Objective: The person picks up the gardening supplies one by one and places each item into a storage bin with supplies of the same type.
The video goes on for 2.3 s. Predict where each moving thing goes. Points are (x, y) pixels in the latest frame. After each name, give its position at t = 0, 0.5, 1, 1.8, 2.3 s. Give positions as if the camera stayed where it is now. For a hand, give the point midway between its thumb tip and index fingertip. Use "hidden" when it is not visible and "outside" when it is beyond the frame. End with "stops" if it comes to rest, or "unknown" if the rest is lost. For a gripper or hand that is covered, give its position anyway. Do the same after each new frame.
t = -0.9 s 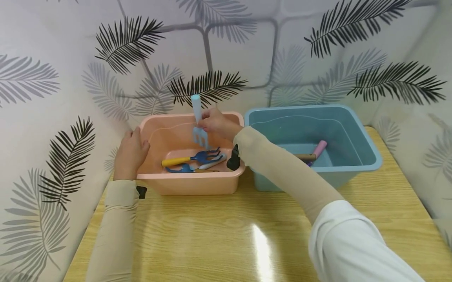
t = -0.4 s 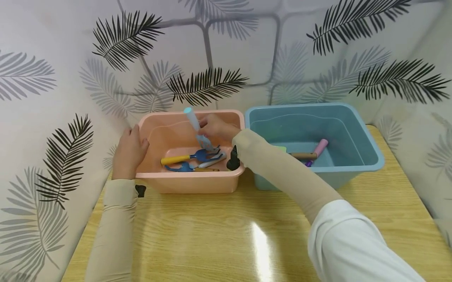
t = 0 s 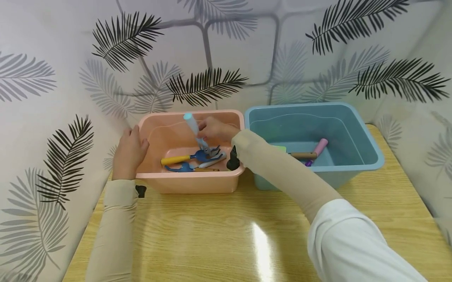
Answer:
light blue garden hand fork: (198, 135) (192, 158) stops
left hand: (149, 133) (150, 134) (149, 133) (150, 134) (147, 124)
right hand: (200, 135) (198, 135) (198, 133) (201, 90) (246, 99)

